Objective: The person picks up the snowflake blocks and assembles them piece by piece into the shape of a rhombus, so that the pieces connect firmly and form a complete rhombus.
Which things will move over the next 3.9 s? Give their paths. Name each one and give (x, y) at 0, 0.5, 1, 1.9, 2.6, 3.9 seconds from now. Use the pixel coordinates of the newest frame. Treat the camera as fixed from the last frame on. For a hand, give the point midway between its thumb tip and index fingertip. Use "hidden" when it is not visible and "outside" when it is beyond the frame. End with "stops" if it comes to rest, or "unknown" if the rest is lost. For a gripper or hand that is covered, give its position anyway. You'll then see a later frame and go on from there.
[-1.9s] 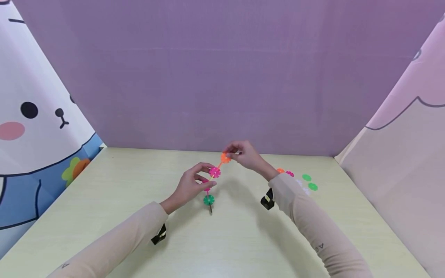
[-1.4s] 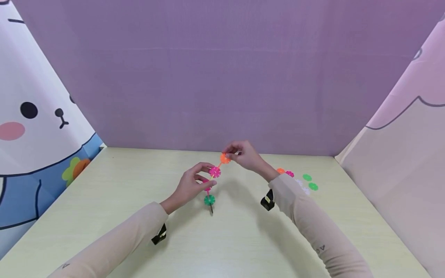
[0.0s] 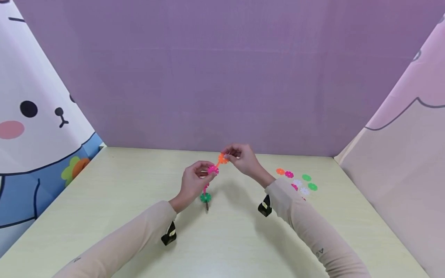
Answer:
right hand: (222, 155) (222, 157) (221, 155) (265, 167) (281, 171) (282, 172)

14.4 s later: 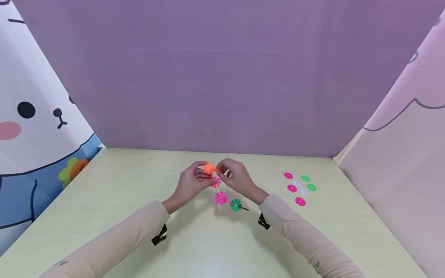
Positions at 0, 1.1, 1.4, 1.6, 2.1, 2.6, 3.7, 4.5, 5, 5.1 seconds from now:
multicolored snowflake block chain: (220, 194) (212, 194) (210, 194) (211, 194) (213, 193) stops
orange snowflake block: (216, 170) (207, 171) (206, 172) (205, 172) (203, 172) (203, 173) (204, 174) stops
pink snowflake block: (292, 188) (292, 188) (292, 188) (292, 188) (291, 187) (293, 187) (260, 180) (229, 178) (216, 177) (216, 176)
left hand: (211, 173) (201, 174) (202, 172) (202, 174) (200, 176) (201, 176) (201, 178) stops
right hand: (216, 173) (271, 182) (283, 185) (287, 186) (290, 190) (292, 189) (260, 180) (229, 177) (217, 176) (216, 175)

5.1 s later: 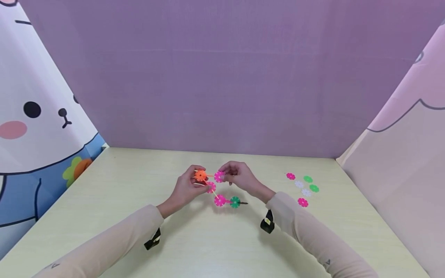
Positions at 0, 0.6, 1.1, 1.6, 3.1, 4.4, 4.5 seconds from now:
right hand: (219, 175) (218, 175) (219, 175) (220, 175) (237, 177) (298, 200) (300, 201)

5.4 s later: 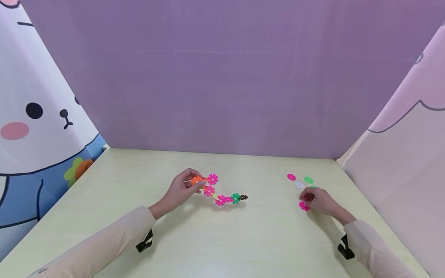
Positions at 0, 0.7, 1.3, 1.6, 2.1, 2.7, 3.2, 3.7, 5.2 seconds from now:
pink snowflake block: (304, 205) (303, 204) (300, 202) (290, 193) (268, 186) (241, 181) (230, 181) (226, 180) (224, 180)
left hand: (202, 181) (203, 183) (202, 183) (203, 183) (204, 183) (205, 183) (207, 183) (206, 183) (211, 181)
right hand: (302, 203) (301, 206) (300, 198) (291, 192) (268, 185) (242, 181) (230, 181) (227, 180) (225, 180)

